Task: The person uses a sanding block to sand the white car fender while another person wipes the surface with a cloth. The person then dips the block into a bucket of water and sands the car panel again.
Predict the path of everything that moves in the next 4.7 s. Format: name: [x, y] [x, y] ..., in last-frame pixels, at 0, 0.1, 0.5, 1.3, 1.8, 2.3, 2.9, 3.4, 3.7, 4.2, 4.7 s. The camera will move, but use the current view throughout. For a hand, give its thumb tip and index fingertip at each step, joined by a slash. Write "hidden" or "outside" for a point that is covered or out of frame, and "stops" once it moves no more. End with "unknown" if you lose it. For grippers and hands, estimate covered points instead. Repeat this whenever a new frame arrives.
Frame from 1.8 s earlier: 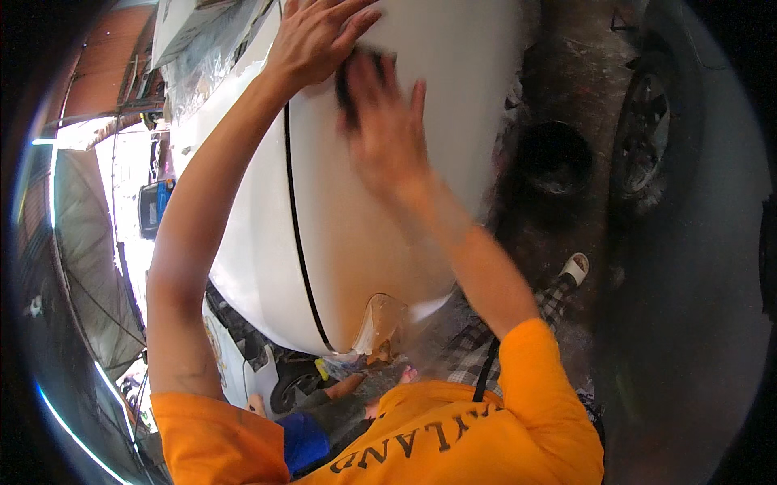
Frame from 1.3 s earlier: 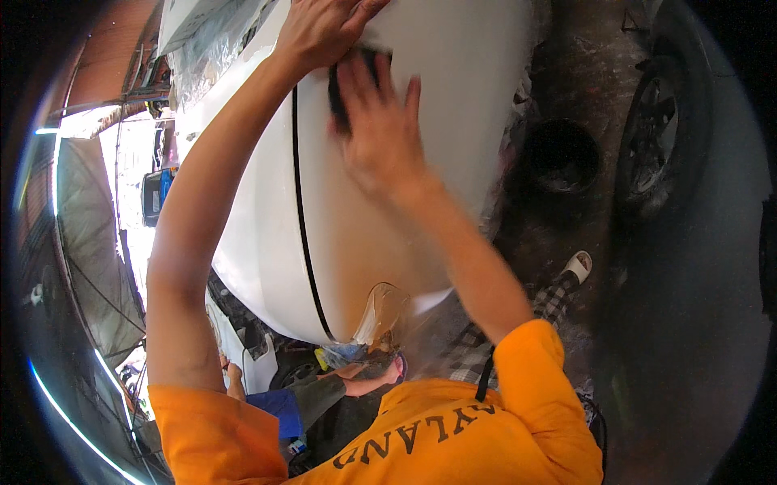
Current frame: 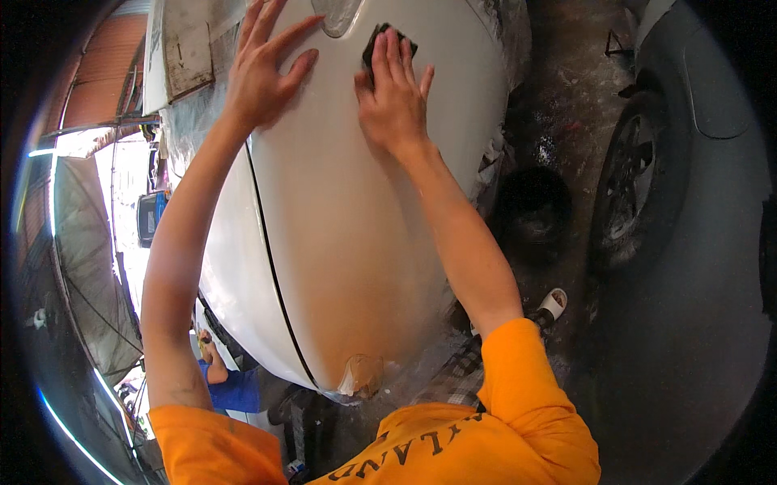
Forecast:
black sanding block: [388, 55] [356, 125] [422, 72] [340, 292] [311, 281] [414, 195] [407, 285] [345, 312] [397, 184] [392, 229] [410, 50]
left hand: [311, 53]/[316, 17] [305, 61]/[312, 25] [312, 50]/[318, 16] [309, 42]/outside [305, 47]/[296, 7] [319, 67]/[309, 29] [345, 180]/[348, 141] [342, 173]/[328, 130] [345, 160]/[339, 117] [296, 94]/[285, 51] [320, 43]/[302, 0]
right hand: [352, 82]/[383, 34] [326, 158]/[345, 109] [386, 103]/[417, 67] [330, 316]/[322, 285] [309, 311]/[289, 277] [367, 262]/[383, 227] [380, 300]/[404, 272] [329, 329]/[333, 303] [361, 216]/[390, 179] [359, 259]/[386, 226] [378, 66]/[408, 33]

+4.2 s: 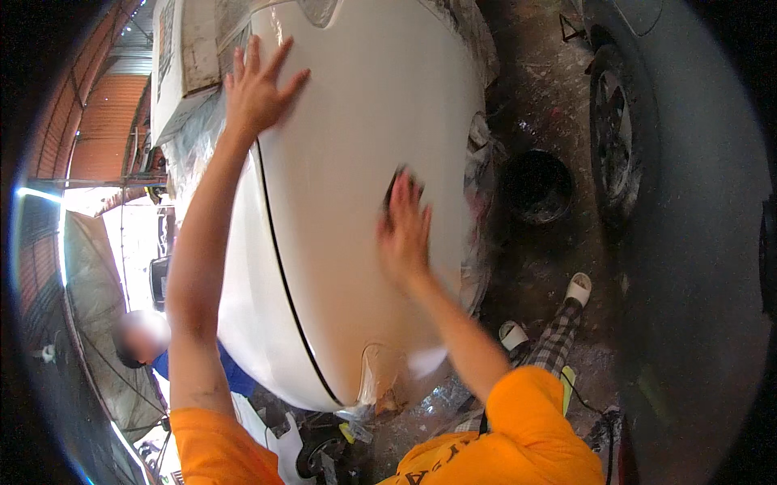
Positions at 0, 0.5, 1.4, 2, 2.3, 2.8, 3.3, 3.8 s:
black sanding block: [402, 196] [392, 34] [424, 95] [416, 271] [450, 177] [442, 177] [436, 180] [436, 231]
left hand: [301, 74]/[290, 38] [319, 24]/outside [314, 28]/[299, 2] [319, 126]/[333, 90] [316, 105]/[320, 70] [328, 103]/[319, 64] stops
right hand: [372, 235]/[395, 192] [367, 49]/[388, 22] [396, 127]/[416, 90] [392, 290]/[412, 252] [411, 216]/[433, 180] [417, 215]/[439, 179] [416, 209]/[440, 176] [413, 246]/[439, 221]

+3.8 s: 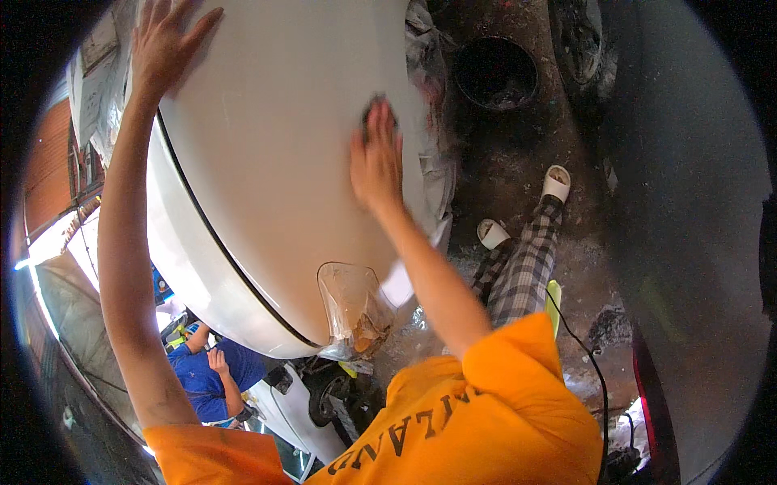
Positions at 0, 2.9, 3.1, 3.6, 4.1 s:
black sanding block: [378, 121] [321, 50] [306, 253] [301, 266] [496, 105]
right hand: [352, 142]/[379, 110] [290, 113]/[302, 55] [287, 272]/[284, 218] [294, 282]/[277, 237] [499, 84]/[504, 94]

